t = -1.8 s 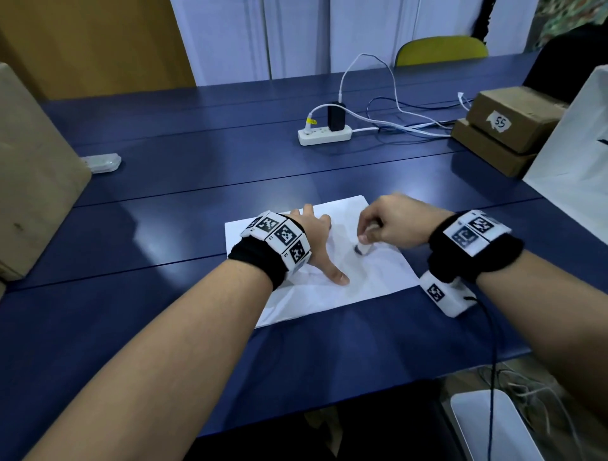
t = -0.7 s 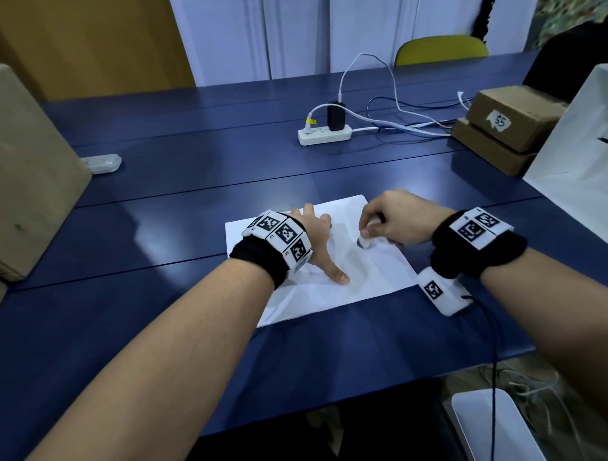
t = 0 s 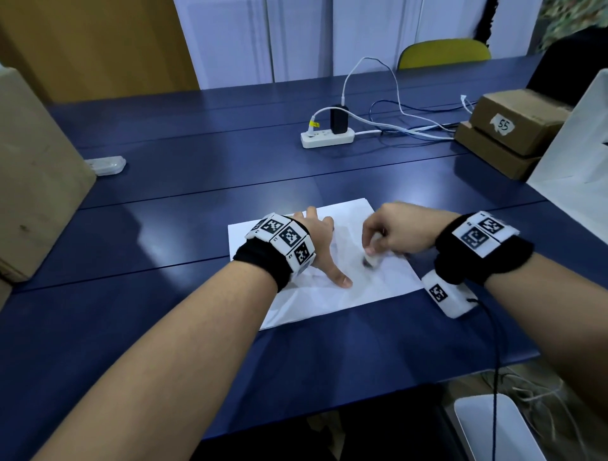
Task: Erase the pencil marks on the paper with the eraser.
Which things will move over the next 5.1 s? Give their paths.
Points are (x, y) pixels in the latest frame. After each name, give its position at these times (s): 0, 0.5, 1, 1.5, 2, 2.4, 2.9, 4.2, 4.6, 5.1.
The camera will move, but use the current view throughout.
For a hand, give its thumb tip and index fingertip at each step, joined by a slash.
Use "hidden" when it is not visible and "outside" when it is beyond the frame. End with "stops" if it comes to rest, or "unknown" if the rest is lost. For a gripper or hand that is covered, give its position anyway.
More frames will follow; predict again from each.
white eraser: (371, 259) (375, 252) (386, 273) (376, 245) (389, 279) (383, 265) (396, 283) (370, 240) (377, 256) (380, 270)
right hand: (369, 249)/(368, 249) (373, 245)/(372, 245) (380, 265)/(377, 266) (375, 233)/(370, 235) (384, 271)/(380, 273) (381, 256)/(377, 257) (390, 272)/(385, 274) (374, 230)/(367, 231) (383, 245)/(374, 251) (378, 258)/(372, 260)

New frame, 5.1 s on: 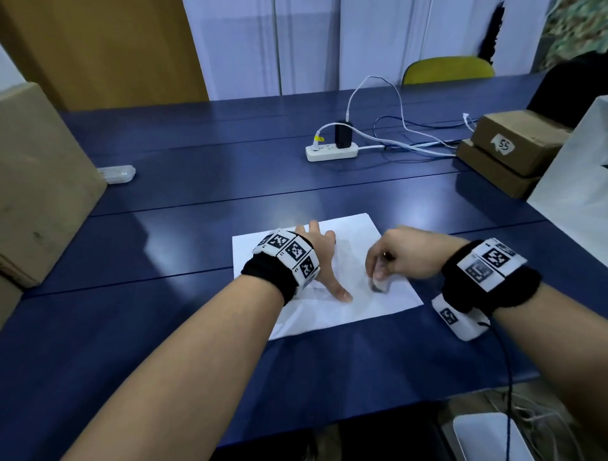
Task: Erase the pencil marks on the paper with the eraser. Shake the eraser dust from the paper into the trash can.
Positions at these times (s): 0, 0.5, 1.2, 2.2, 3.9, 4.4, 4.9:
white eraser: (380, 284) (393, 260) hidden hidden (418, 240) stops
white sheet of paper: (334, 276) (334, 276) (334, 276) (349, 286) hidden hidden (487, 459)
left hand: (350, 302)/(324, 249) (350, 294)/(322, 235) (243, 278)/(224, 287) (264, 280)/(236, 303) unknown
right hand: (378, 274)/(372, 276) (399, 254)/(399, 253) (400, 237)/(411, 245) (418, 277)/(411, 281) unknown

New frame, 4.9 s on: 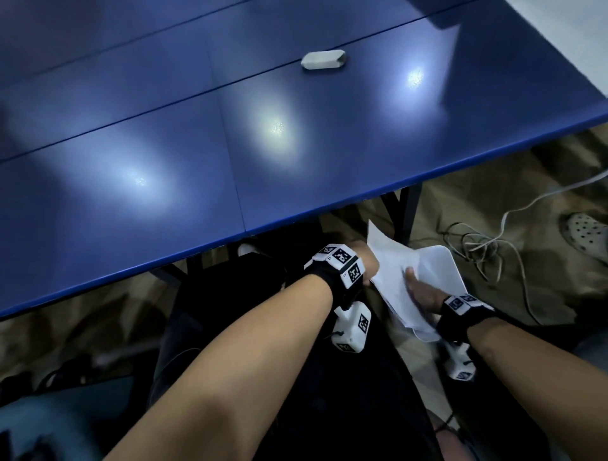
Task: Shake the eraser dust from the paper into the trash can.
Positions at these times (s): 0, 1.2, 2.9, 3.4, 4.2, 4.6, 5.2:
white sheet of paper: (395, 276) (392, 267) (387, 279) (411, 272) (403, 271) (402, 282) (170, 88)
left hand: (360, 278)/(354, 276) (366, 269)/(358, 277) (370, 273)/(364, 276) (361, 266)/(349, 262) (353, 265)/(345, 263) (334, 264)/(320, 277) (75, 90)/(64, 105)
right hand: (406, 257)/(408, 279) (422, 286)/(420, 290) (389, 265)/(375, 259) (391, 301)/(381, 281) (452, 267)/(450, 282) (468, 267)/(460, 264) (250, 58)/(267, 64)

